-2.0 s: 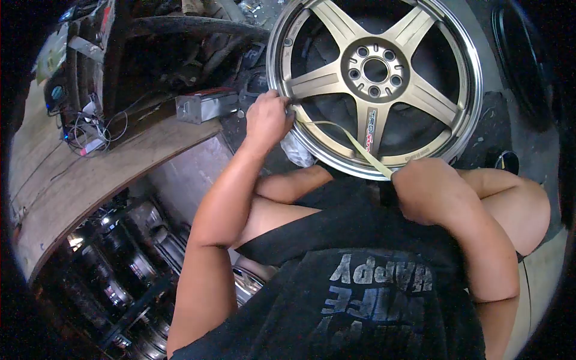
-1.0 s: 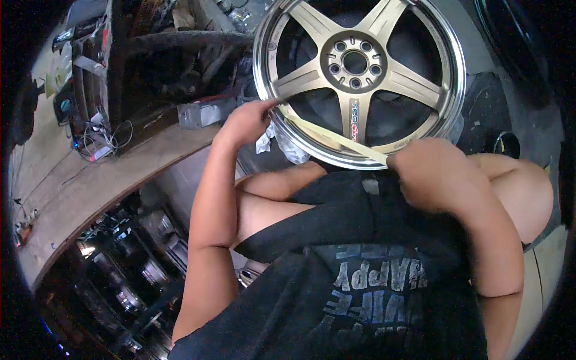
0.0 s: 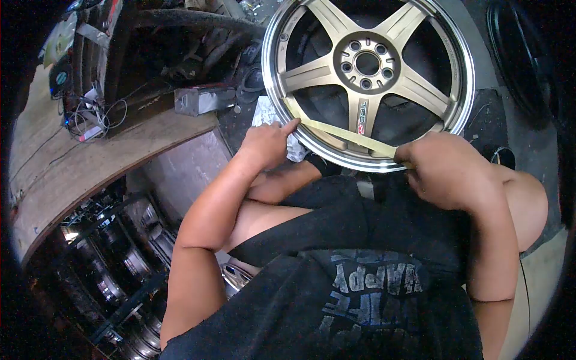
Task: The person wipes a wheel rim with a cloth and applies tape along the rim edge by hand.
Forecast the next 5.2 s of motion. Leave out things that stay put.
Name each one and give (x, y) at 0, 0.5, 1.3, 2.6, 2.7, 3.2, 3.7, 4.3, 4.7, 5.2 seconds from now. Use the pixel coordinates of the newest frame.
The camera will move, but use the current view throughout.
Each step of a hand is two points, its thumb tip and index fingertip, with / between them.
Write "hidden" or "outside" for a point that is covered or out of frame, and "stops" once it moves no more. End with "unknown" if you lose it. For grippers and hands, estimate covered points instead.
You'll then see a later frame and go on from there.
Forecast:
roll of yellow masking tape: (409, 162) (412, 158) (417, 144) (414, 141) (416, 141) (419, 137) (400, 146) (373, 151) (396, 133) (396, 143)
left hand: (279, 144)/(295, 121) (270, 125)/(285, 106) (283, 142)/(298, 121) (282, 140)/(296, 121) (277, 135)/(293, 117) (286, 136)/(296, 121) (202, 177)/(202, 165) (189, 253)/(184, 237) (228, 199)/(213, 185) (221, 206)/(210, 198)
right hand: (421, 170)/(414, 168) (422, 166)/(411, 158) (424, 153)/(411, 137) (424, 149)/(410, 134) (424, 149)/(410, 133) (429, 146)/(416, 129) (410, 154)/(394, 129) (380, 148)/(370, 135) (387, 121)/(381, 103) (391, 133)/(403, 122)

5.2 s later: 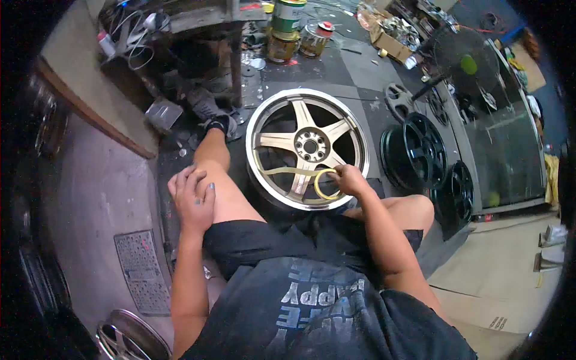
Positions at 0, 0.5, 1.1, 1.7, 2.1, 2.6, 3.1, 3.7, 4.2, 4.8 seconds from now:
roll of yellow masking tape: (328, 184) (333, 174) (327, 187) (345, 169) (343, 171) (338, 175) (338, 175) (340, 174) (332, 179) (332, 179)
left hand: (208, 188)/(203, 175) (224, 176)/(218, 163) (248, 170)/(249, 167) (239, 152)/(254, 145) (250, 170)/(266, 158) (246, 174)/(257, 163) (246, 172)/(256, 163) (247, 169)/(259, 160) (249, 182)/(259, 171) (247, 178)/(258, 168)
right hand: (329, 175)/(333, 173) (332, 167)/(335, 168) (330, 177)/(331, 177) (347, 168)/(343, 161) (344, 170)/(340, 166) (340, 174)/(336, 170) (339, 174)/(335, 170) (341, 172)/(337, 169) (333, 177)/(329, 174) (333, 176)/(329, 175)

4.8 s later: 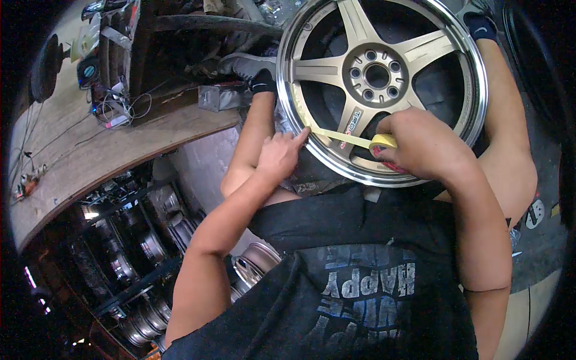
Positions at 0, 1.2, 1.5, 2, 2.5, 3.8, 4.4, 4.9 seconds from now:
roll of yellow masking tape: (386, 151) (379, 153) (381, 152) (382, 140) (371, 152) (373, 134) (373, 109) (356, 136)
left hand: (290, 147)/(305, 126) (302, 166)/(316, 138) (301, 161)/(315, 140) (291, 146)/(308, 129) (303, 158)/(315, 136) (302, 160)/(313, 139) (294, 152)/(308, 134) (307, 164)/(316, 142)
right hand: (383, 150)/(384, 141) (375, 155)/(379, 145) (380, 156)/(383, 146) (380, 141)/(379, 128) (369, 150)/(370, 139) (363, 128)/(369, 116) (357, 104)/(365, 94) (348, 138)/(353, 126)

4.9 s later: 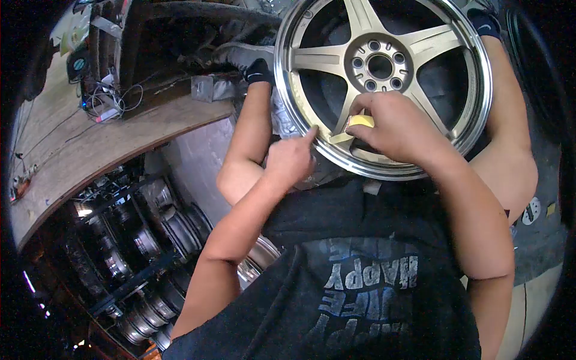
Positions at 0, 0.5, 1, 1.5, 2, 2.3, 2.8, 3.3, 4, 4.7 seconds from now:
roll of yellow masking tape: (362, 127) (360, 126) (360, 108) (354, 140) (362, 126) (373, 160) (379, 178) hidden hidden (407, 142)
left hand: (306, 155)/(315, 132) (316, 166)/(326, 145) (301, 150)/(313, 132) (322, 169)/(329, 145) (317, 167)/(321, 138) (331, 179)/(334, 145) (331, 179)/(333, 149) (305, 151)/(314, 132) (310, 149)/(322, 139) (312, 154)/(327, 143)
right hand: (354, 129)/(358, 117) (352, 128)/(354, 113) (349, 106)/(349, 92) (350, 145)/(348, 131) (356, 130)/(354, 116) (375, 166)/(371, 153) (370, 186)/(371, 174) (369, 182)/(357, 163) (372, 169)/(357, 163) (386, 173)/(384, 170)

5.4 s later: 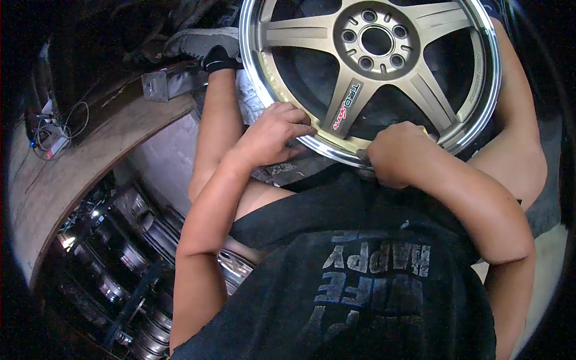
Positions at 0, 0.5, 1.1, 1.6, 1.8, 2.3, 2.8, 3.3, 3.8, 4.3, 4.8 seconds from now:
roll of yellow masking tape: (419, 133) (420, 131) (421, 130) (422, 130) (423, 130) (423, 130) (410, 136) (397, 142) (384, 148) (389, 135) (402, 129)
left hand: (298, 149)/(314, 132) (304, 155)/(320, 136) (301, 151)/(315, 132) (308, 157)/(324, 138) (308, 161)/(326, 140) (318, 166)/(337, 145) (326, 170)/(344, 148) (333, 173)/(354, 151) (332, 170)/(355, 151) (271, 132)/(291, 113) (279, 115)/(260, 94)
right hand: (396, 175)/(388, 164) (394, 172)/(388, 164) (399, 170)/(393, 164) (397, 172)/(390, 163) (395, 171)/(389, 162) (393, 170)/(388, 162) (393, 162)/(387, 159) (390, 158)/(392, 155) (402, 155)/(383, 145) (401, 135)/(386, 124) (416, 121)/(418, 107)

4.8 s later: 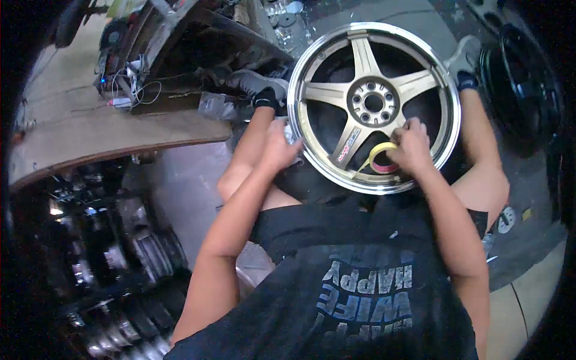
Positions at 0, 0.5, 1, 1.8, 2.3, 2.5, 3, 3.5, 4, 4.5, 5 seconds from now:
gold five-spoke wheel rim: (373, 103) (375, 104) (378, 116) stops
roll of yellow masking tape: (384, 157) (380, 162) (347, 166) (354, 161) (354, 159) (354, 158) (353, 154) (351, 160) (382, 196) (387, 186) (386, 187)
left hand: (304, 143)/(294, 127) (307, 133)/(298, 129) (306, 123)/(301, 102) (302, 91)/(317, 73) (301, 92)/(320, 70) (306, 92)/(321, 68) (302, 158)/(307, 144) (298, 165)/(312, 153) (314, 192)/(323, 165) (311, 189)/(322, 166) (299, 170)/(312, 151)
right hand: (394, 152)/(396, 142) (381, 154)/(392, 153) (353, 168)/(358, 156) (357, 163)/(363, 154) (355, 162)/(365, 155) (355, 162)/(366, 155) (350, 159)/(363, 149) (353, 165)/(353, 147) (381, 203)/(376, 195) (385, 191)/(381, 187) (388, 191)/(382, 187)

